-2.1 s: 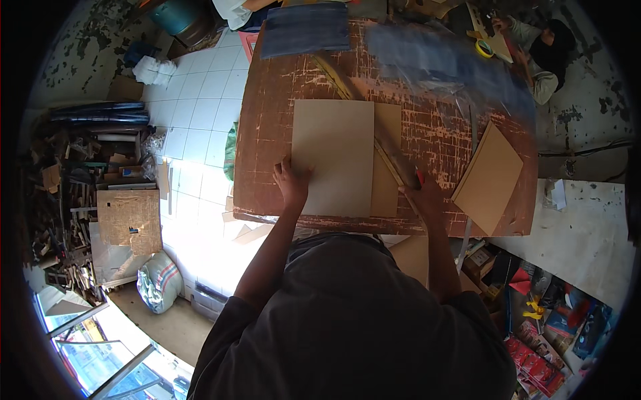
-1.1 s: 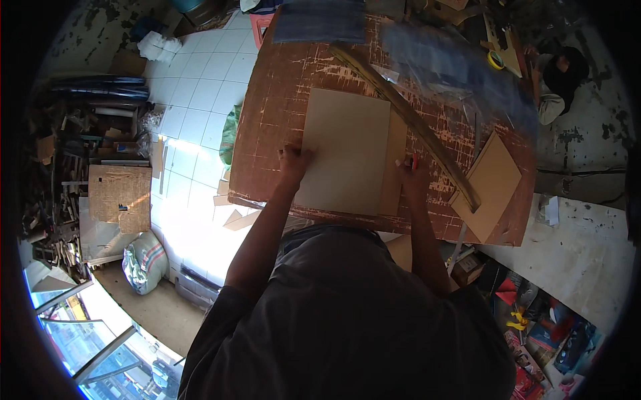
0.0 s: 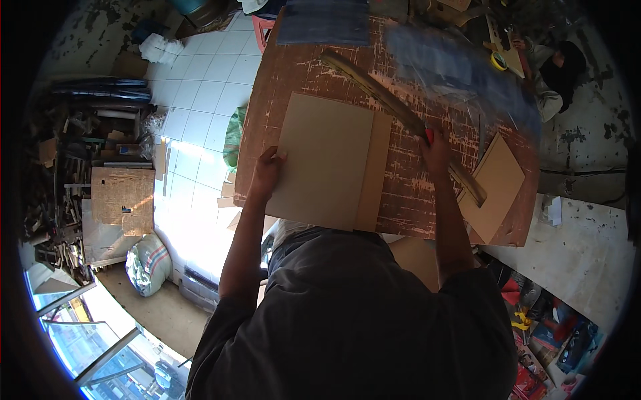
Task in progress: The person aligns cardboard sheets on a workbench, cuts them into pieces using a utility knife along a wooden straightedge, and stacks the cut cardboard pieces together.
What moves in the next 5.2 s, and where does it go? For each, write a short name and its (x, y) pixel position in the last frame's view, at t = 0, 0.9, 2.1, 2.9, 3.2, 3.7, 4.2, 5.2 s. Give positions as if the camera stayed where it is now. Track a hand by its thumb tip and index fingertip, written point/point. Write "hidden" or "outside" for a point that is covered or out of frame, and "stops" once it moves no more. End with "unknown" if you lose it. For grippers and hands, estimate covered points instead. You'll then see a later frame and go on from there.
stack of grey and brown cardboard sheets: (329, 162) (341, 118) (327, 133) (322, 144) (320, 144) (325, 144) (329, 108) (292, 133)
red utility knife: (430, 135) (388, 86) (435, 167) (409, 188) (406, 187) (414, 182) (406, 167) (328, 193)
left hand: (285, 153)/(287, 151) (314, 161)/(315, 172) (276, 123)/(272, 110) (264, 139)/(262, 131) (265, 140)/(264, 132) (270, 141)/(268, 136) (258, 117)/(255, 120) (269, 93)/(261, 84)
right hand: (416, 136)/(430, 127) (371, 111)/(373, 89) (399, 172)/(408, 155) (394, 166)/(398, 165) (396, 167)/(399, 165) (403, 166)/(405, 165) (390, 157)/(395, 159) (310, 190)/(317, 188)

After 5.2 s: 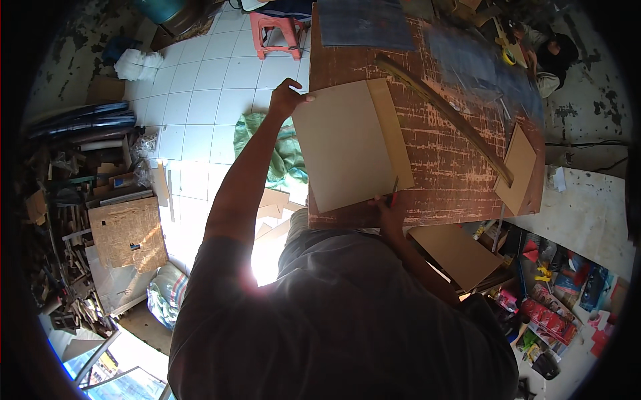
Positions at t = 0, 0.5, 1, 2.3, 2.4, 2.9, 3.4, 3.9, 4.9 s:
red utility knife: (394, 196) (398, 173) (400, 169) (381, 161) (379, 160) (375, 160) (373, 161) (373, 160) (378, 163)
left hand: (312, 100)/(298, 89) (314, 100)/(300, 88) (300, 122)/(284, 115) (305, 177)/(298, 179) (304, 177)/(298, 177) (302, 182)/(299, 182) (303, 196)/(298, 198) (308, 195)/(297, 199) (349, 122)/(348, 109)
right hand: (376, 196)/(379, 193) (388, 176)/(400, 175) (384, 173)/(399, 169) (374, 171)/(387, 161) (374, 170)/(387, 162) (370, 171)/(382, 161) stops

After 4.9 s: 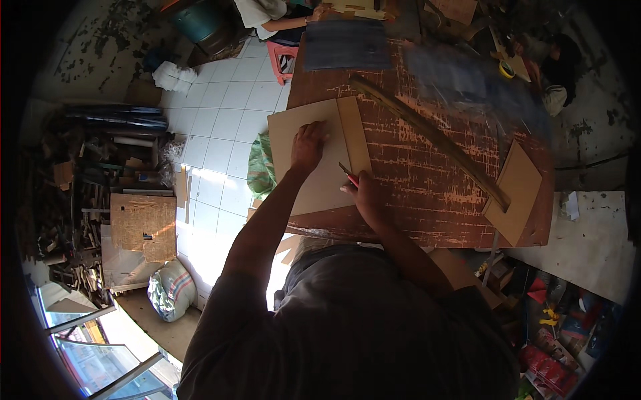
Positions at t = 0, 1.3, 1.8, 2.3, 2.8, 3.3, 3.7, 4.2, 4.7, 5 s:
long wooden straightedge: (437, 137) (434, 144) (369, 170) (342, 176) (344, 179) (344, 177) (343, 176) (343, 175) (341, 178) (341, 181)
red utility knife: (352, 178) (470, 170) (407, 219) (361, 212) (354, 212) (352, 211) (353, 214) (352, 212) (348, 212) (344, 215)
left hand: (324, 137)/(323, 126) (333, 140)/(327, 130) (332, 137)/(327, 126) (341, 153)/(347, 142) (341, 153)/(349, 144) (339, 164)/(347, 145) (337, 171)/(346, 147) stops
right hand: (341, 188)/(358, 181) (468, 171)/(471, 165) (396, 211)/(403, 218) (351, 208)/(367, 211) (346, 212)/(364, 209) (340, 211)/(362, 209) stops

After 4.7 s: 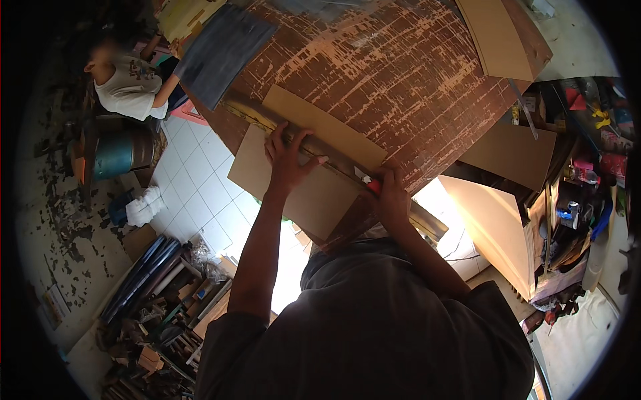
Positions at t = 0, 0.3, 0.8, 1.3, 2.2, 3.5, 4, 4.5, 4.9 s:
long wooden straightedge: (337, 162) (339, 164) (341, 164) (340, 163) (334, 157) (336, 157) (339, 159) (338, 155) (333, 149)
red utility knife: (372, 185) (370, 190) (371, 186) (373, 187) (377, 180) (373, 182) (374, 180) (366, 122) (283, 96)
left hand: (324, 161)/(310, 134) (322, 162)/(309, 135) (321, 160)/(309, 135) (323, 160)/(309, 132) (330, 158)/(280, 128) unknown
right hand: (364, 192)/(379, 171) (364, 195)/(377, 173) (364, 193)/(378, 172) (365, 192)/(378, 170) (367, 189)/(380, 167) (365, 189)/(380, 167) (367, 188)/(380, 167) (360, 129)/(366, 125) (283, 104)/(297, 99)

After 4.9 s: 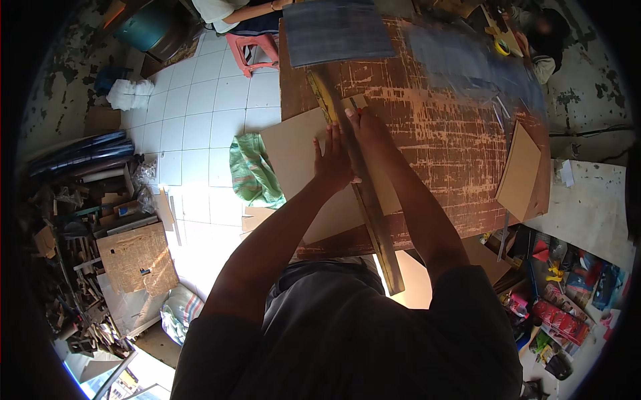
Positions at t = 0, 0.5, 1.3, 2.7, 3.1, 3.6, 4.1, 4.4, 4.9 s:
red utility knife: (355, 107) (346, 113) (384, 211) (357, 133) (391, 221) (384, 148) (343, 109) (348, 115) (383, 206)
right hand: (352, 113)/(360, 117) (342, 114)/(348, 118) (380, 214)/(389, 215) (351, 132)/(360, 136) (385, 224)/(392, 225) (380, 154)/(386, 152) (341, 108)/(348, 116) (346, 117)/(352, 121) (381, 211)/(387, 211)

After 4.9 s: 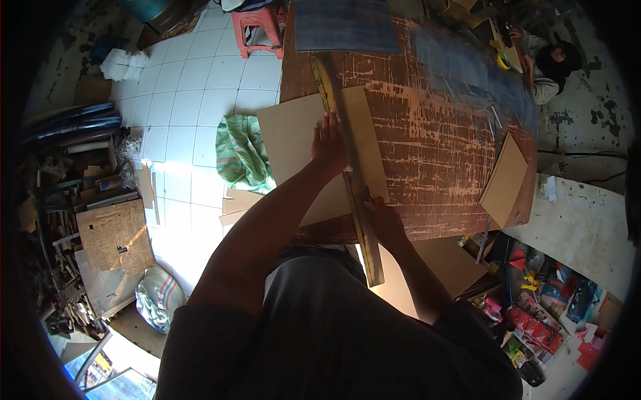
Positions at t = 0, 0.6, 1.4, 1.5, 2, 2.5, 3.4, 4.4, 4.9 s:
red utility knife: (371, 198) (367, 121) (348, 110) (351, 118) (374, 210) (383, 154) (344, 102) (344, 97) (343, 96)
right hand: (369, 202)/(374, 204) (364, 127)/(369, 131) (344, 110)/(351, 116) (347, 121)/(354, 125) (371, 213)/(378, 214) (377, 159)/(383, 158) (342, 103)/(346, 110) (340, 100)/(345, 107) (340, 101)/(344, 106)

